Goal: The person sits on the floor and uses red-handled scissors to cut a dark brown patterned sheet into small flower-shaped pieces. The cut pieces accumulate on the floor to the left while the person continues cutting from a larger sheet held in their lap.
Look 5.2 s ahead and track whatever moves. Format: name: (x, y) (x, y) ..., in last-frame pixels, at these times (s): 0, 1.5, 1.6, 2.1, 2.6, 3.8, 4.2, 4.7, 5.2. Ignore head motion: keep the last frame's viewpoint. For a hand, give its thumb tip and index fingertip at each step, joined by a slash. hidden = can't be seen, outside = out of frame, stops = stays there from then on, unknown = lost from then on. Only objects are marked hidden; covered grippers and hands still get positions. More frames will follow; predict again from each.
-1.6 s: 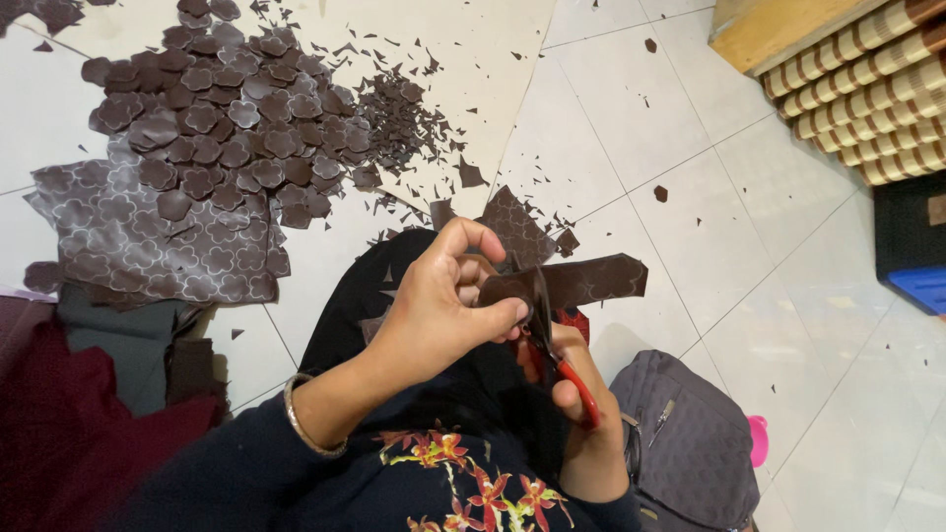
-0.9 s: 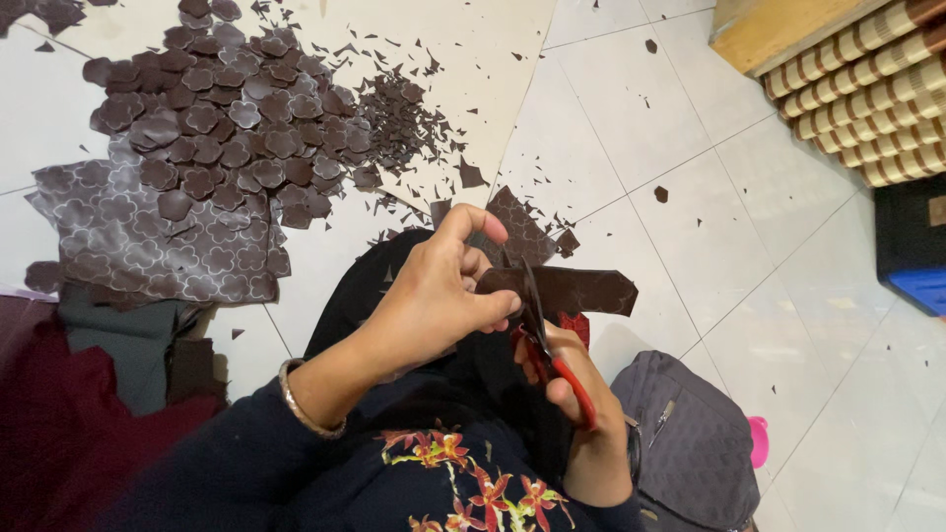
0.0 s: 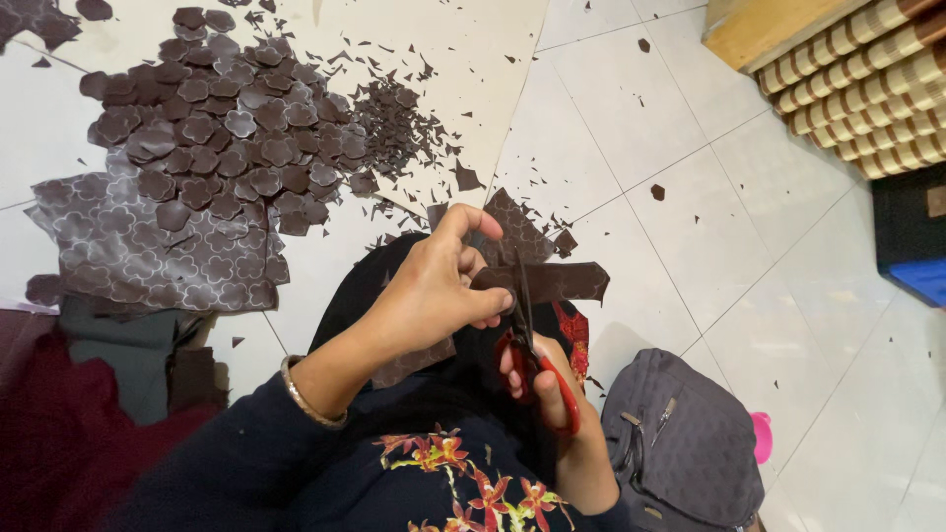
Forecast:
red-handled scissors: (531, 347) (543, 340) (540, 338) (525, 352) (519, 356) (530, 376) (520, 364) stops
small brown flower-shaped piece: (495, 284) (496, 282) (497, 285) (471, 292) (433, 304) (502, 308) (496, 307) stops
narrow dark brown strip: (563, 281) hidden hidden hidden (480, 291) hidden hidden hidden hidden
left hand: (507, 298)/(496, 237) (503, 293)/(503, 262) (505, 293)/(508, 265) (485, 298)/(488, 271) (439, 302)/(445, 286) (509, 324)/(506, 291) (506, 322)/(499, 291) stops
right hand: (551, 377)/(503, 361) (566, 385)/(515, 353) (558, 384)/(512, 347) (540, 388)/(496, 357) (535, 407)/(495, 381) (546, 410)/(490, 371) (540, 401)/(487, 374) (541, 397)/(484, 367) (542, 400)/(489, 384)

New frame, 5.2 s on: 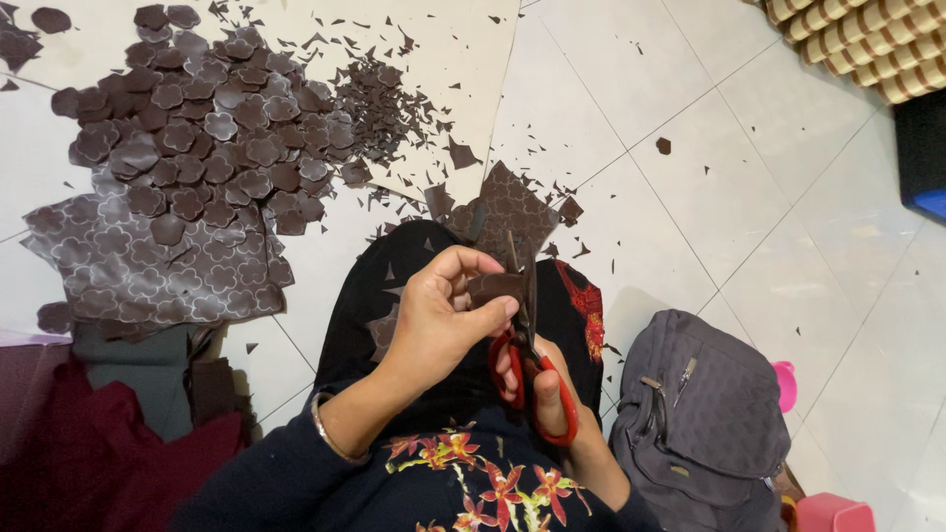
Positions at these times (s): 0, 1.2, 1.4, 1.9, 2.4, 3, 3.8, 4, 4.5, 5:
red-handled scissors: (528, 343) (576, 316) (564, 319) (525, 335) stops
small brown flower-shaped piece: (497, 290) (519, 312) (516, 297) (496, 283) (494, 290) stops
left hand: (510, 300)/(501, 272) (515, 320)/(517, 309) (515, 300)/(517, 295) (504, 292)/(504, 274) (505, 297)/(501, 278) (506, 297)/(504, 279) (499, 301)/(497, 284) stops
right hand: (559, 382)/(505, 366) (534, 330)/(527, 321) (523, 339)/(521, 334) (532, 374)/(497, 330) (539, 378)/(493, 332) (544, 373)/(507, 363) (546, 381)/(504, 348) (550, 380)/(503, 350) (553, 379)/(503, 359) (560, 379)/(504, 361)

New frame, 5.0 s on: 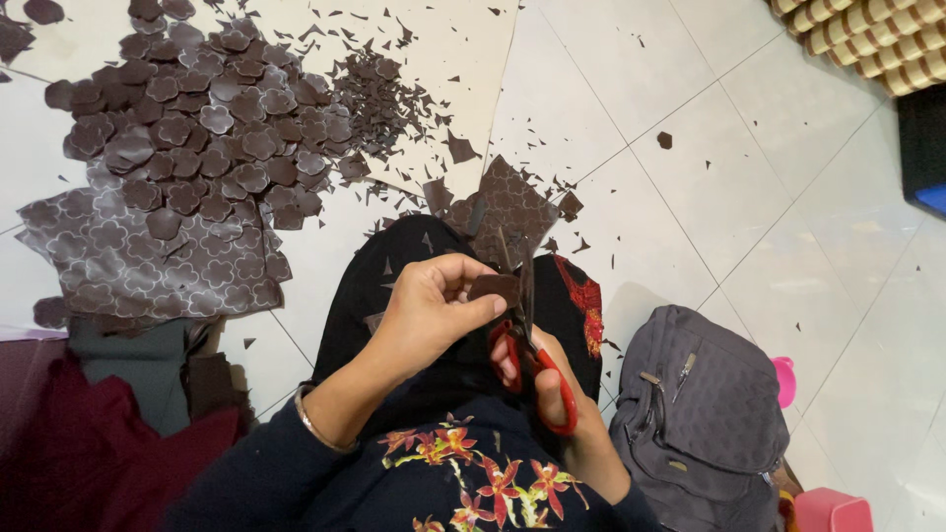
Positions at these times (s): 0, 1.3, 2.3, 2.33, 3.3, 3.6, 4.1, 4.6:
red-handled scissors: (525, 334) (504, 283) (533, 250) (530, 244) (528, 231) (539, 230) (543, 228) (487, 237)
small brown flower-shaped piece: (495, 290) hidden (41, 144) stops
jagged brown patterned sheet: (374, 322) (374, 322) (403, 252) (405, 243) (522, 222) (524, 227) (513, 197) (463, 134)
left hand: (500, 301)/(500, 284) (270, 210)/(269, 206) (420, 248)/(412, 224) (422, 243)/(416, 219) (475, 224)/(481, 227) (470, 219)/(485, 222) (474, 197)/(476, 188) (435, 151)/(438, 137)
right hand: (558, 375)/(502, 357) (518, 276)/(477, 298) (517, 249)/(498, 250) (513, 245)/(494, 246) (494, 233)/(495, 235) (513, 228)/(526, 228) (516, 220)/(517, 218) (478, 238)/(465, 248)

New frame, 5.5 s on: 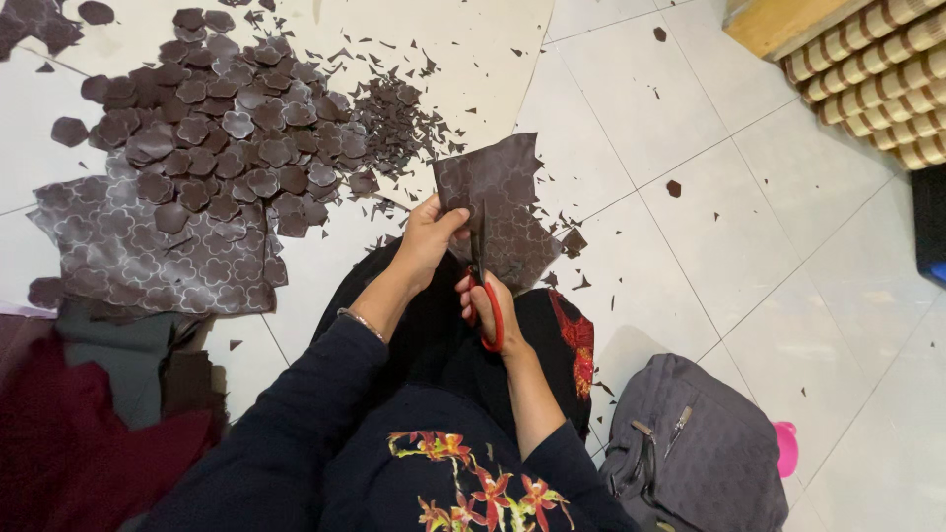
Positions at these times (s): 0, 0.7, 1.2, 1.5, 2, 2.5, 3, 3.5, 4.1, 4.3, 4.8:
jagged brown patterned sheet: (486, 183) (488, 184) (488, 184) (487, 185) (474, 186) (476, 192) (486, 201) (486, 206) (492, 216) (485, 213) (486, 221)
left hand: (468, 206)/(475, 198) (471, 212)/(475, 204) (470, 213)/(476, 205) (470, 213)/(475, 206) (467, 215)/(472, 207) (462, 214)/(469, 203) (465, 221)/(473, 202) (465, 226)/(473, 203) (471, 236)/(476, 208) (469, 226)/(474, 207) (468, 220)/(475, 191)
right hand: (473, 283)/(460, 284) (485, 289)/(468, 294) (485, 290)/(471, 299) (482, 285)/(472, 299) (479, 287)/(476, 305) (479, 289)/(465, 303) (490, 290)/(470, 309) (492, 288)/(463, 311) (492, 286)/(468, 312) (485, 285)/(464, 307) (486, 285)/(458, 305)

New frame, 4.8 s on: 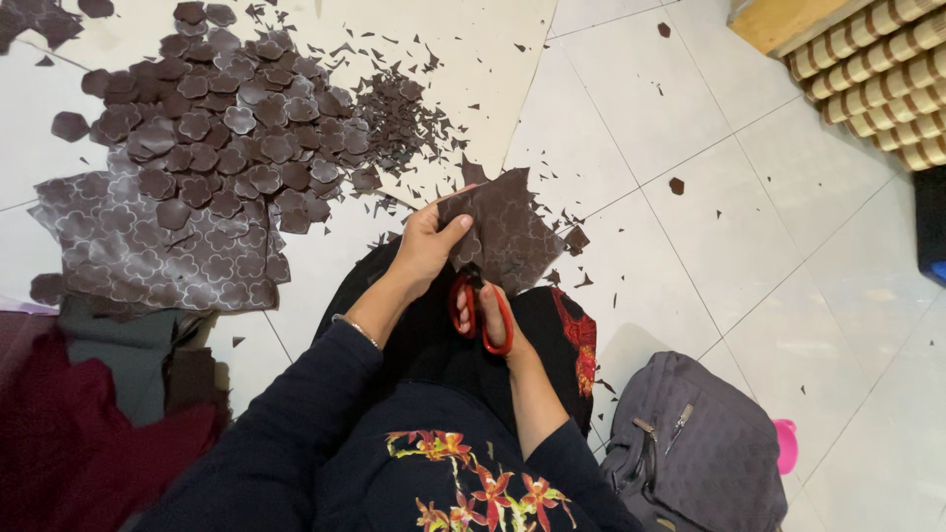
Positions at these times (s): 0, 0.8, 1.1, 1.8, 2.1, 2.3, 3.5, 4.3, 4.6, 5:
left hand: (471, 217)/(478, 189) (474, 216)/(481, 210) stops
right hand: (488, 282)/(461, 302) (489, 285)/(470, 304) (490, 287)/(471, 304) (489, 289)/(475, 307) (499, 287)/(465, 310) (498, 285)/(463, 308) (499, 294)/(479, 313) (488, 296)/(464, 305) (492, 298)/(470, 310) (492, 298)/(470, 311)

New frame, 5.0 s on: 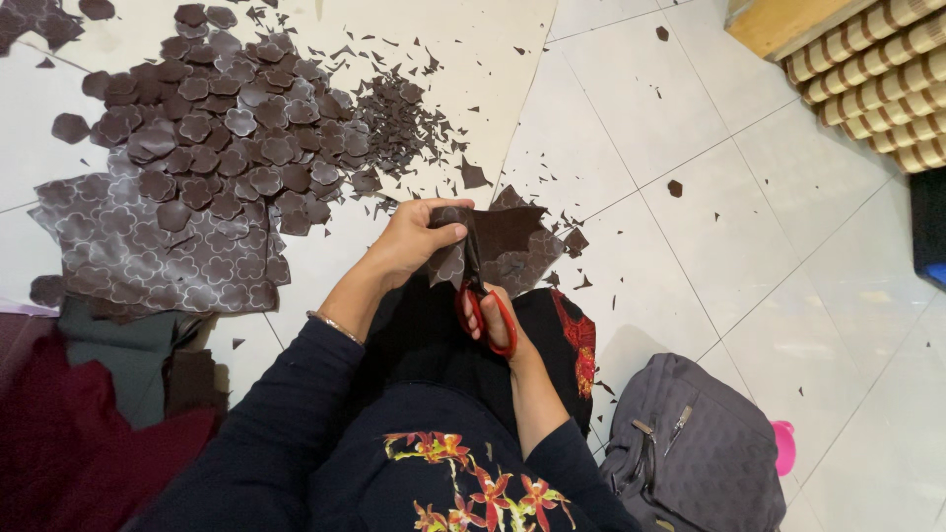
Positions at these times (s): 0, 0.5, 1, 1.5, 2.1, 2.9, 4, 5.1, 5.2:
red-handled scissors: (476, 284) (475, 284) (476, 285) (477, 284) (476, 285) (472, 281) (470, 279) (496, 263) (494, 263)
jagged brown patterned sheet: (491, 236) (495, 242) (497, 243) (499, 244) (502, 248) (517, 243) stops
short brown patterned strip: hidden hidden hidden hidden hidden (447, 251) (438, 259) (455, 230) (461, 236)
left hand: (464, 231)/(475, 208) (469, 235)/(476, 213) (471, 235)/(479, 210) (471, 235)/(478, 213) (472, 241)/(479, 215) (465, 240)/(476, 219) (453, 258)/(471, 235) (445, 230)/(449, 209) (450, 240)/(458, 220)
right hand: (492, 300)/(470, 313) (496, 294)/(467, 319) (494, 295)/(471, 322) (494, 296)/(474, 326) (493, 293)/(470, 322) (490, 292)/(468, 314) (495, 273)/(458, 313) (477, 263)/(468, 259) (468, 271)/(466, 264)

